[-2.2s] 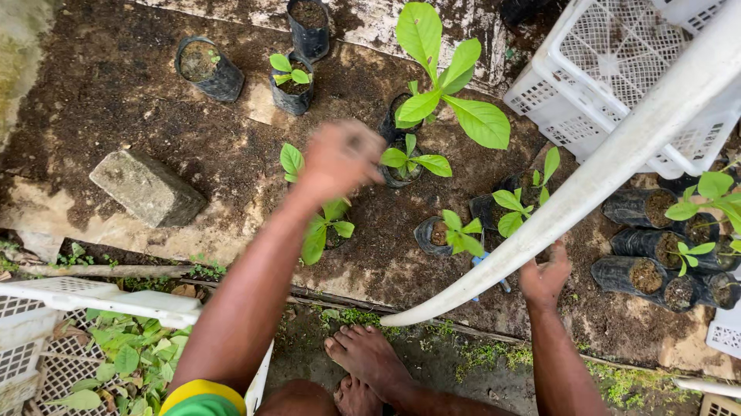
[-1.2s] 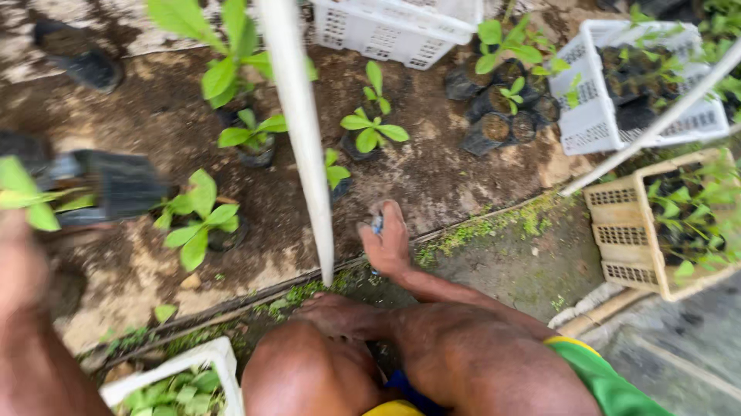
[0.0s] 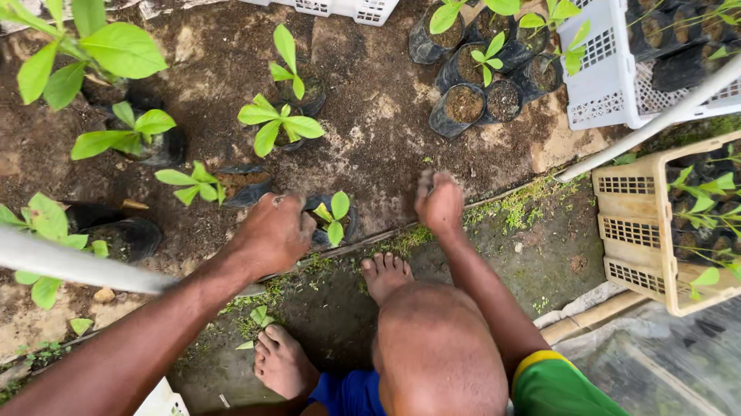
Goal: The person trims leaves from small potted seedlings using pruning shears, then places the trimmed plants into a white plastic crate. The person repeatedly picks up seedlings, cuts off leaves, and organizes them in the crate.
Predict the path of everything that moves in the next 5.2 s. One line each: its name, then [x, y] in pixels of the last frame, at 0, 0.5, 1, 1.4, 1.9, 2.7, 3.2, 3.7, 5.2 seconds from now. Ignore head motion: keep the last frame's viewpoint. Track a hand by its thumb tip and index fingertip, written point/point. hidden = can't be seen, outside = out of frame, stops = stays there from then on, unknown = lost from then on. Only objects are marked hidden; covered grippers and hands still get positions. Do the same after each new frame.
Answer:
blue-handled pruning shears: hidden [396, 184] [337, 181] [341, 195] [356, 203] [347, 200] [350, 194] [345, 206] [477, 174]
small black soil polybag: [331, 221] [329, 194] [302, 195] [303, 190] [301, 195] [312, 192] [315, 188] [305, 196] [402, 126]
small green sprout: [333, 217] [328, 188] [292, 189] [306, 200] [325, 171] [282, 220] [296, 219] [281, 225] [342, 185]
left hand: [308, 219]/[298, 218] [309, 193]/[304, 199] [277, 187]/[273, 187] [279, 191]/[270, 192] [306, 208]/[293, 177] [265, 232]/[267, 227] [283, 226]/[289, 215] [285, 240]/[279, 224] [345, 197]/[341, 194]
right hand: [421, 180]/[426, 184] [389, 190]/[383, 181] [318, 195]/[313, 180] [324, 197]/[325, 192] [341, 182]/[337, 182] [343, 205]/[350, 200] [335, 191]/[339, 195] [329, 192]/[333, 199] [463, 178]/[479, 168]

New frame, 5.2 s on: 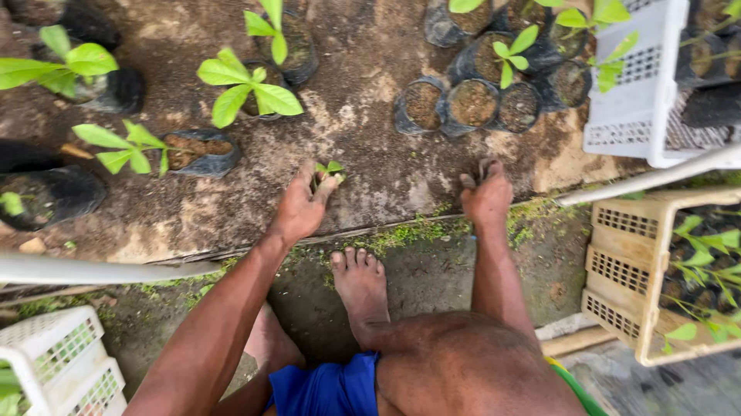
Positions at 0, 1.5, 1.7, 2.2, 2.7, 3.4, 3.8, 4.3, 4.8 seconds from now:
blue-handled pruning shears: [480, 179] [306, 188] [339, 173] [305, 156] [356, 186] [377, 230] [364, 226] [344, 205] [344, 203]
leafy seedling in black polybag: [257, 95] [257, 95] [257, 95] [251, 97] [298, 145] [297, 171] [307, 188] [309, 198] [309, 197]
left hand: [332, 182]/[328, 178] [210, 293]/[211, 310] [137, 365]/[126, 383] [110, 381]/[89, 400] [301, 204]/[243, 143] [304, 206]/[289, 140] [298, 219]/[302, 162] [307, 227]/[317, 171] [305, 227]/[309, 167]
right hand: [465, 179]/[484, 172] [277, 196]/[284, 196] [310, 128]/[311, 140] [273, 101]/[266, 101] [328, 137]/[331, 140] [370, 219]/[355, 204] [353, 222]/[345, 218] [329, 205]/[333, 216] [334, 208]/[337, 217]

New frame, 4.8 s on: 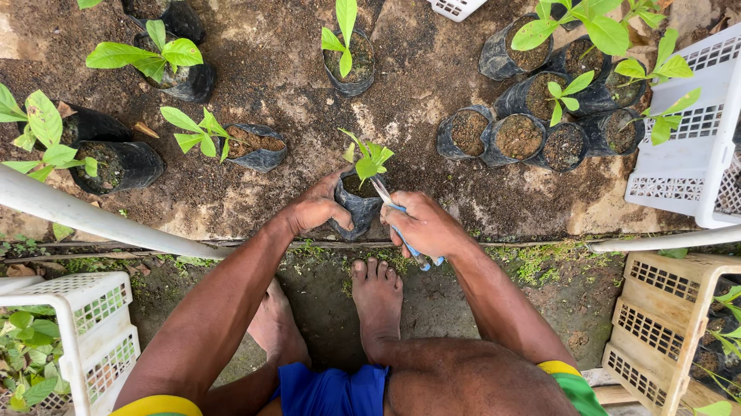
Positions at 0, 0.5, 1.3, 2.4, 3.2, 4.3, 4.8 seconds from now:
blue-handled pruning shears: [395, 209] [398, 212] [414, 218] [406, 226] [424, 235] [359, 178] [378, 195]
leafy seedling in black polybag: [358, 199] [358, 203] [354, 228] [368, 183] [477, 67] [495, 88] [495, 88]
small seedling in polybag with reddish soil: [249, 146] [249, 146] [249, 146] [249, 146] [249, 146] [243, 143] [329, 157]
left hand: [351, 225]/[363, 170] [344, 230]/[366, 176] [327, 256]/[373, 213] [359, 206]/[384, 163] [487, 104]/[468, 46] [283, 141]/[195, 140] [350, 177]/[322, 122]
right hand: [385, 211]/[385, 221] [389, 215]/[394, 222] [401, 235]/[409, 226] [400, 254]/[406, 231] [407, 239]/[415, 239] [334, 187]/[354, 148] [361, 176]/[338, 143]

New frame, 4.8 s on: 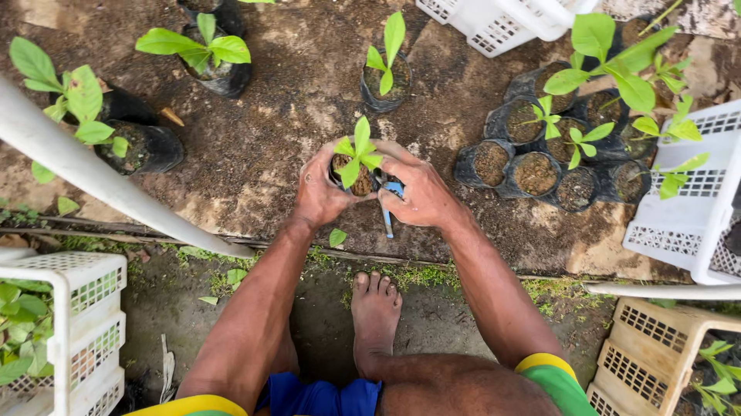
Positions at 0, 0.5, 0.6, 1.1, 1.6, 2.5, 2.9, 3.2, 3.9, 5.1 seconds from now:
small seedling in polybag with reddish soil: [355, 171] [358, 175] [357, 174] [363, 173] [342, 177] [452, 218] outside outside hidden hidden
large-leaved seedling in black polybag: [212, 12] [212, 12] [212, 12] [212, 12] [212, 12] [212, 12] [212, 12] [212, 12] [212, 12] outside
left hand: [377, 193]/[356, 138] [372, 194]/[360, 145] [371, 191]/[360, 145] [347, 163]/[353, 146] [345, 167]/[357, 151] [475, 205]/[473, 201] [516, 359]/[553, 333] [485, 335]/[543, 329] [485, 337]/[540, 342] outside
right hand: [388, 193]/[370, 159] [375, 191]/[363, 176] [375, 196]/[363, 177] [375, 187]/[383, 179] [369, 189]/[377, 196] [489, 254]/[485, 259] outside outside outside [374, 214]/[399, 185]

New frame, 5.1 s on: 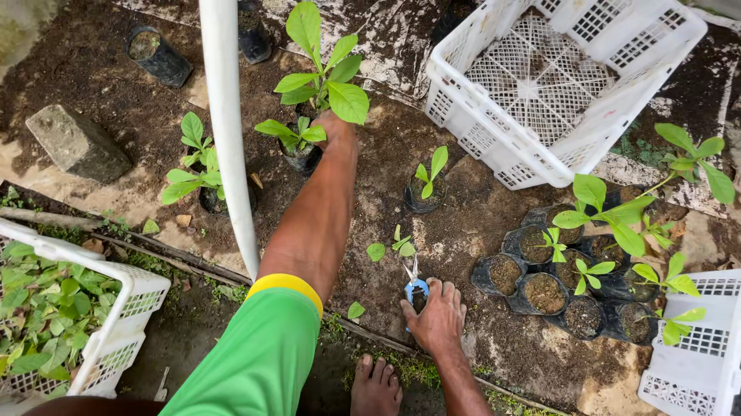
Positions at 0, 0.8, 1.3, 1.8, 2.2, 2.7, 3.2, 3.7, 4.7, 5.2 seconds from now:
blue-handled pruning shears: [416, 287] [416, 287] [416, 287] [416, 287] [416, 287] [416, 287] [416, 287] [416, 287] [416, 287] [431, 321]
large-leaved seedling in black polybag: [318, 98] [376, 258] [373, 270] [381, 264] [392, 267] [393, 266] [391, 263] [401, 265] [403, 261] [410, 274]
left hand: [333, 104]/[338, 108] [370, 259]/[364, 267] [378, 259]/[373, 262] [411, 301]/[402, 256] [416, 289]/[396, 251] [422, 299]/[401, 254] [418, 293]/[401, 254] [413, 289]/[413, 263] [413, 269]/[421, 257] [417, 304]/[428, 261]
right hand: [404, 307]/[432, 286] [421, 283]/[419, 256] [404, 263]/[407, 257] [433, 269]/[435, 256] [415, 276]/[423, 269] [433, 271]/[430, 266] [431, 282]/[438, 262] [425, 269]/[433, 263] [440, 293]/[445, 285] [429, 338]/[453, 320]

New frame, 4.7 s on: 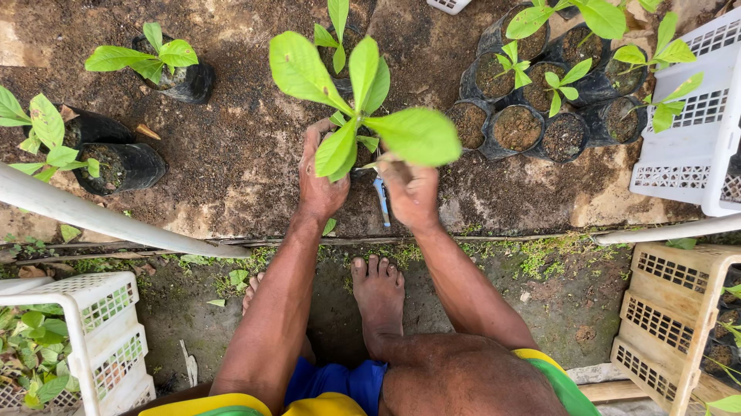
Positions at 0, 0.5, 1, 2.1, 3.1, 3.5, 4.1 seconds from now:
blue-handled pruning shears: [381, 196] [395, 195] [411, 191] [400, 172] [375, 146] [379, 154] [388, 161]
large-leaved seedling in black polybag: [360, 144] [366, 156] [377, 148] [381, 155] [355, 145] stops
left hand: [345, 150]/[349, 133] [364, 186]/[358, 134] [398, 173]/[380, 131] [397, 178]/[388, 134] [341, 164]/[345, 121] [345, 164]/[345, 119] [346, 169]/[349, 129]
right hand: [383, 165]/[386, 154] [393, 214]/[412, 187] [419, 199]/[413, 185] [406, 178]/[407, 184] [379, 163]/[385, 143] [381, 167]/[386, 139] [394, 176]/[396, 167]

